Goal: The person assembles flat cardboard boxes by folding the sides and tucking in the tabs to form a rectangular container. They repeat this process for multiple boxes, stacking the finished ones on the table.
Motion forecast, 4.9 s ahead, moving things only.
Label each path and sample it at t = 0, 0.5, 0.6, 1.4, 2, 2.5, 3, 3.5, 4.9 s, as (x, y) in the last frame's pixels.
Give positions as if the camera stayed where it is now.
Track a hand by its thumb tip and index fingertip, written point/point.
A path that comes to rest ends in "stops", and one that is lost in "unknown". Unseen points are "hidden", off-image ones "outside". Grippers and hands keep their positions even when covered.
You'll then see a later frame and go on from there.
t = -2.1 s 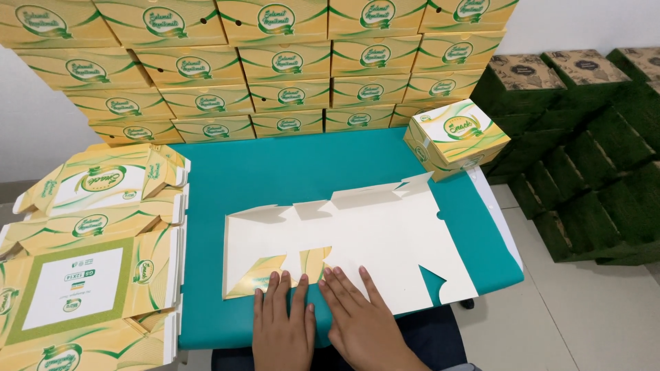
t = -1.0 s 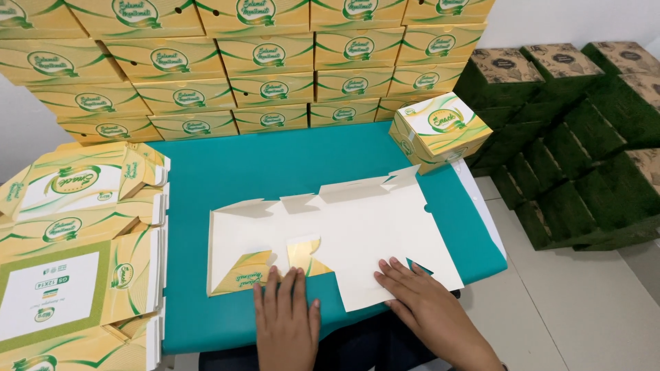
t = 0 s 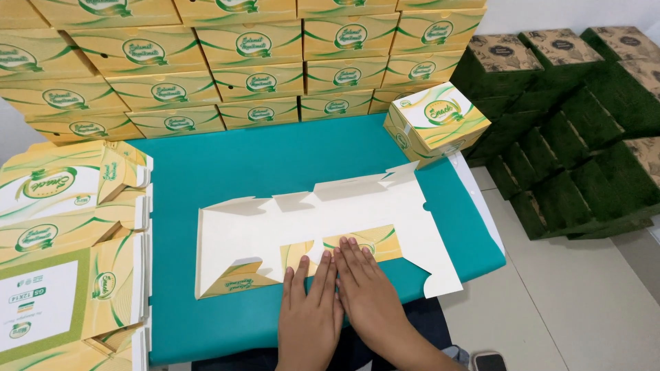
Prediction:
yellow and white cardboard snack box: (325, 229) (323, 230) (323, 230) (326, 230) (313, 238) (312, 239) (309, 240) (307, 240) (291, 250)
left hand: (339, 294)/(336, 259) (336, 295)/(335, 259) (336, 296)/(335, 259) (407, 295)/(382, 239) (404, 298)/(376, 253) (413, 316)/(399, 262) (416, 314)/(405, 256) (417, 314)/(402, 257) (331, 299)/(331, 280)
right hand: (337, 281)/(334, 249) (384, 269)/(384, 235) (393, 268)/(394, 232) (373, 283)/(367, 244) (434, 265)/(428, 244) (413, 243)/(429, 214) (409, 282)/(407, 249) (403, 262)/(404, 231) (404, 262)/(414, 246)

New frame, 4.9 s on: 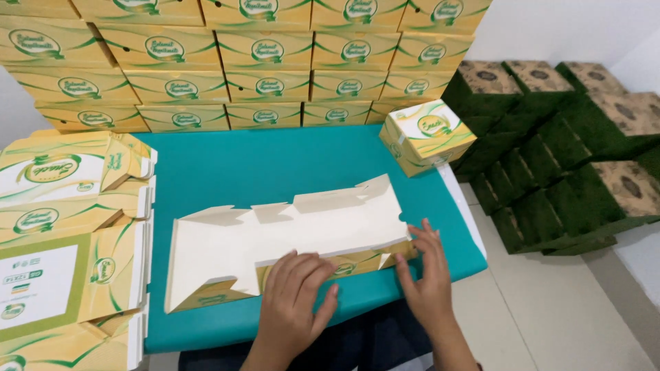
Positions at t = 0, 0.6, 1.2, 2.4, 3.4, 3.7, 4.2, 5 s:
yellow and white cardboard snack box: (294, 239) (292, 215) (288, 217) (281, 218) (301, 202) (321, 201) (319, 198) (312, 205)
left hand: (332, 283)/(333, 265) (338, 231)/(337, 227) (337, 238)/(343, 221) (273, 262)/(273, 254) (313, 240)/(325, 233) (325, 240)/(339, 235) (332, 240)/(343, 232) (300, 252)/(272, 225)
right hand: (398, 257)/(407, 242) (373, 235)/(379, 231) (366, 237)/(351, 227) (352, 237)/(346, 233) (351, 237)/(343, 234) (351, 238)/(343, 235) (351, 239)/(343, 227) (390, 240)/(363, 225)

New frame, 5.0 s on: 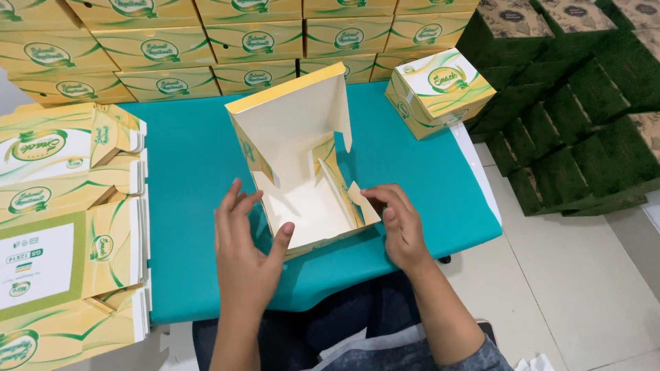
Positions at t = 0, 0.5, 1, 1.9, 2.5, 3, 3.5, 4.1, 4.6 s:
yellow and white cardboard snack box: (304, 175) (277, 189) (282, 171) (276, 160) (273, 162) (264, 163) stops
left hand: (291, 226)/(262, 198) (321, 272)/(298, 259) (242, 254)/(245, 238) (275, 210)/(275, 203) (282, 219)/(281, 207) (277, 211)/(271, 208) (255, 227)/(250, 228) (252, 223)/(245, 224) (252, 227)/(263, 204)
right hand: (390, 211)/(362, 194) (327, 223)/(315, 200) (304, 216)/(315, 203) (307, 214)/(310, 208) (296, 214)/(289, 203) (287, 220)/(276, 207) stops

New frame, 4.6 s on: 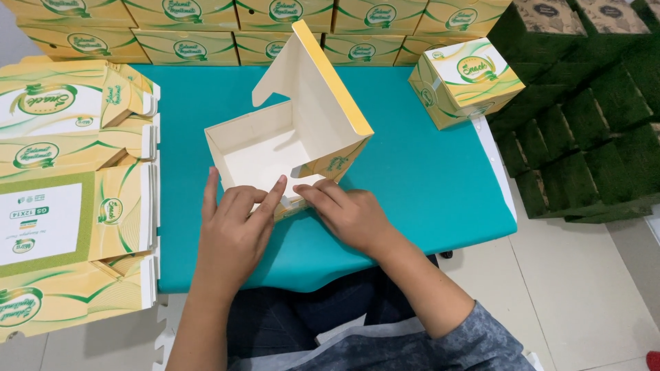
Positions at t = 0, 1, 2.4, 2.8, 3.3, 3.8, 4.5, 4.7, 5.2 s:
yellow and white cardboard snack box: (289, 139) (299, 137) (309, 153) (311, 162) (312, 167) stops
left hand: (271, 203)/(285, 181) (303, 206)/(305, 200) (259, 126)/(262, 113) (271, 140)/(270, 114) (270, 153)/(263, 107) (268, 155)/(263, 107) (265, 169)/(249, 110) (260, 172)/(248, 143) (259, 183)/(243, 143)
right hand: (309, 201)/(297, 189) (325, 195)/(310, 184) (364, 95)/(341, 91) (371, 122)/(349, 117) (368, 131)/(345, 121) (369, 132)/(346, 122) (354, 149)/(348, 124) (347, 165)/(360, 127) (348, 173)/(356, 156)

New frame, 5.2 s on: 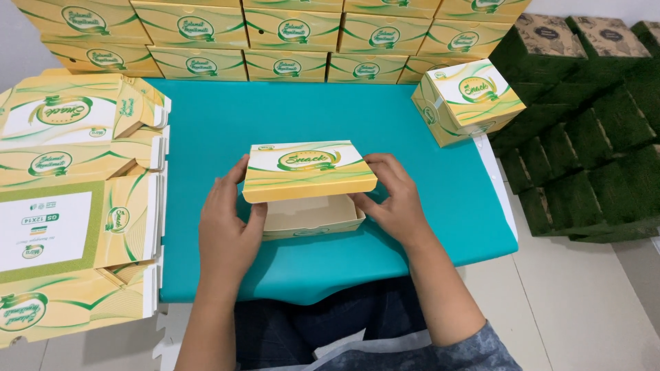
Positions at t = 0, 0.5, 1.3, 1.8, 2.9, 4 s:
left hand: (261, 197)/(247, 159) (274, 238)/(255, 184) (273, 226)/(272, 220) (279, 232)/(275, 223) (290, 257)/(242, 206) outside
right hand: (348, 189)/(357, 172) (358, 215)/(360, 169) (374, 218)/(372, 212) (369, 222)/(368, 214) (352, 226)/(355, 204) (313, 220)/(314, 180)

